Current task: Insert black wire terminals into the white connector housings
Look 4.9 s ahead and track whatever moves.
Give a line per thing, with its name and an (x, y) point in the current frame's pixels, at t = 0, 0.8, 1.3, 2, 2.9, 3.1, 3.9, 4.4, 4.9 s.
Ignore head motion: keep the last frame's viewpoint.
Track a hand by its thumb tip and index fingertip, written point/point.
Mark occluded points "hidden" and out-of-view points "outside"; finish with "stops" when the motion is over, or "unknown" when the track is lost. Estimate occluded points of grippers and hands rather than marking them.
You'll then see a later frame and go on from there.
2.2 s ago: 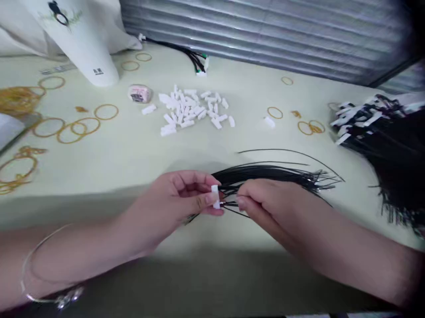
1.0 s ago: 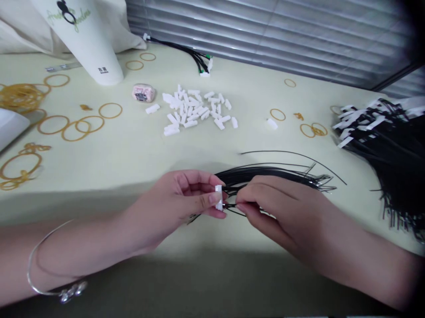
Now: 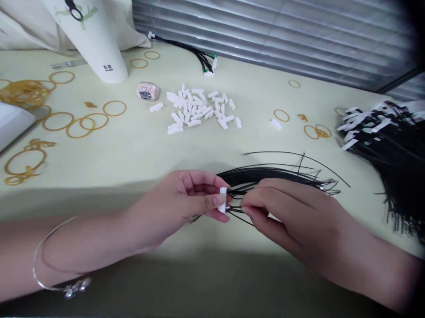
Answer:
white connector housing: (223, 200) (223, 200) (223, 199) (222, 198) (222, 196) (222, 196) (221, 196) (220, 197) (211, 172)
small bunch of black wires: (236, 200) (237, 201) (237, 199) (239, 197) (232, 194) (238, 195) (233, 194) (230, 193) (254, 159)
left hand: (233, 196)/(228, 192) (232, 198)/(227, 193) (234, 197)/(229, 191) (231, 197)/(228, 190) (230, 195)/(229, 188) (231, 193)/(229, 187) (230, 196)/(228, 189) (228, 196)/(229, 189) (216, 172)/(215, 167)
right hand: (251, 207)/(246, 215) (252, 216)/(248, 222) (252, 204)/(252, 212) (256, 210)/(248, 202) (245, 208)/(237, 207) (257, 210)/(248, 207) (256, 213)/(244, 213) (239, 210)/(233, 208) (213, 218)/(208, 215)

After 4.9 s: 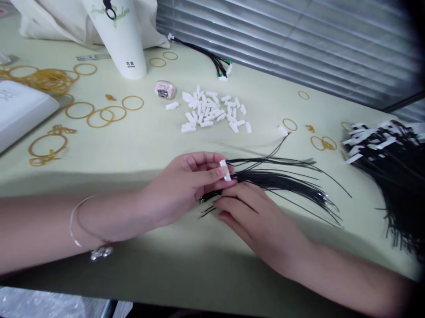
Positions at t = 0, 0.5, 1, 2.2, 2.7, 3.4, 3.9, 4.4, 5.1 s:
white connector housing: (225, 170) (228, 176) (232, 181) (233, 178) hidden hidden hidden hidden hidden
small bunch of black wires: (269, 162) (269, 163) (273, 169) (261, 177) hidden hidden hidden hidden hidden
white connector housing: hidden hidden hidden hidden hidden (282, 123) (230, 168) (231, 177) (233, 190)
small bunch of black wires: hidden hidden hidden hidden hidden hidden hidden (225, 188) (270, 168)
left hand: (231, 171)/(230, 167) (236, 174)/(233, 171) (240, 184)/(237, 179) (239, 180)/(236, 168) (248, 203)/(248, 210) (235, 274)/(265, 259) (234, 171)/(232, 163) outside (241, 189)/(238, 197)
right hand: (221, 215)/(216, 213) (262, 191)/(259, 193) (262, 194)/(262, 202) (254, 186)/(253, 168) unknown

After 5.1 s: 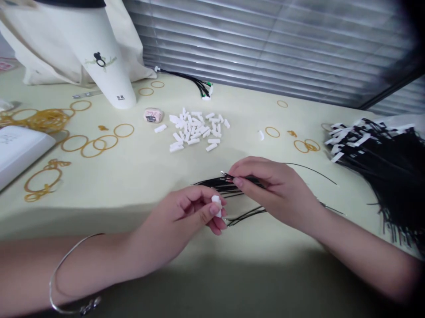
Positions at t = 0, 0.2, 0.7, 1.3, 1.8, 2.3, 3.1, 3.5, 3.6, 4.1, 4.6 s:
white connector housing: (216, 205) (215, 200) (216, 201) (219, 205) (219, 208) (219, 206) (220, 206) (219, 207) (219, 206) (219, 209) (220, 215)
small bunch of black wires: (249, 179) (252, 183) (253, 197) (255, 204) (256, 207) (256, 199) (257, 204) (257, 203) (257, 202) (258, 207) (254, 213)
left hand: (223, 203)/(223, 211) (221, 199)/(222, 204) (222, 201)/(224, 202) (224, 206)/(227, 209) (226, 213)/(228, 217) (224, 207)/(227, 214) (227, 208)/(227, 210) (226, 210)/(223, 212) (227, 210)/(223, 212) (226, 212)/(224, 215) (227, 218)/(225, 223)
right hand: (237, 181)/(232, 185) (240, 184)/(237, 191) (250, 204)/(255, 212) (254, 212)/(261, 221) (253, 213)/(259, 224) (250, 200)/(256, 214) (252, 208)/(259, 222) (248, 208)/(254, 222) (248, 208)/(253, 222) (248, 210)/(249, 224) (244, 219)/(250, 232)

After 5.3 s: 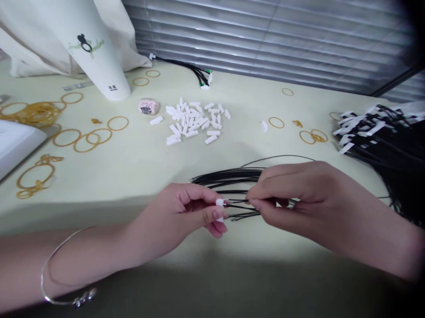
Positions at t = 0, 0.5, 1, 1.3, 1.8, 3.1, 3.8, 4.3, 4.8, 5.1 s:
small bunch of black wires: (246, 205) (246, 204) (246, 208) (253, 212) (257, 198) (257, 206) (253, 201) hidden hidden hidden
left hand: (226, 213)/(225, 212) (228, 211)/(226, 213) (228, 213)/(225, 214) (227, 218)/(225, 225) (226, 208)/(224, 209) (226, 208)/(223, 210) (226, 206)/(226, 204) (230, 214)/(230, 236) outside outside
right hand: (263, 204)/(262, 219) (264, 201)/(264, 214) (260, 208)/(267, 221) (250, 215)/(259, 227) (255, 191)/(252, 188) (249, 199)/(241, 205) (236, 200)/(230, 192) unknown

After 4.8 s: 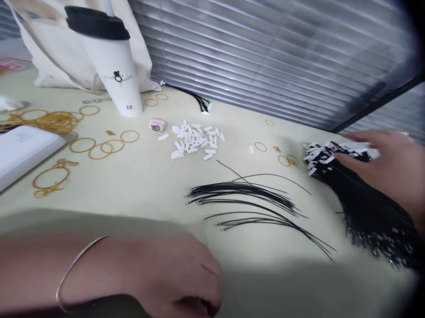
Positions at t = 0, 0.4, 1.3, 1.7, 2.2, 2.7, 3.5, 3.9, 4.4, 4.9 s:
white connector housing: hidden (206, 157) (214, 221) (219, 235) (216, 216) stops
small bunch of black wires: (272, 222) (272, 222) (248, 224) (241, 212) (243, 219) (246, 224) (247, 223) (244, 223) stops
left hand: outside (229, 301)/(212, 301) (219, 230)/(219, 232) (223, 247)/(225, 246) (221, 220)/(223, 221) (221, 224)/(222, 227) stops

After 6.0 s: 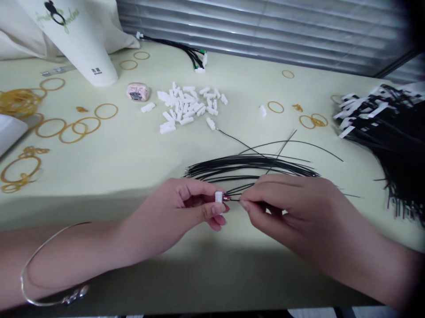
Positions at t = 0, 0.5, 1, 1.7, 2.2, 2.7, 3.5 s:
white connector housing: (219, 200) (219, 201) (219, 201) (222, 209) (226, 219) (228, 228) (231, 261)
small bunch of black wires: (242, 193) (240, 194) (254, 195) (255, 203) (267, 222) (274, 226) (276, 262)
left hand: (228, 208)/(230, 212) (227, 210)/(231, 213) (226, 210)/(230, 211) (227, 220)/(227, 228) (228, 235)/(231, 236) (229, 239)/(229, 238) (230, 266)/(237, 262)
right hand: (249, 204)/(244, 213) (245, 204)/(241, 216) (244, 211)/(248, 192) (237, 202)/(237, 211) (229, 189)/(224, 182) (229, 179)/(224, 173) (218, 179)/(217, 183)

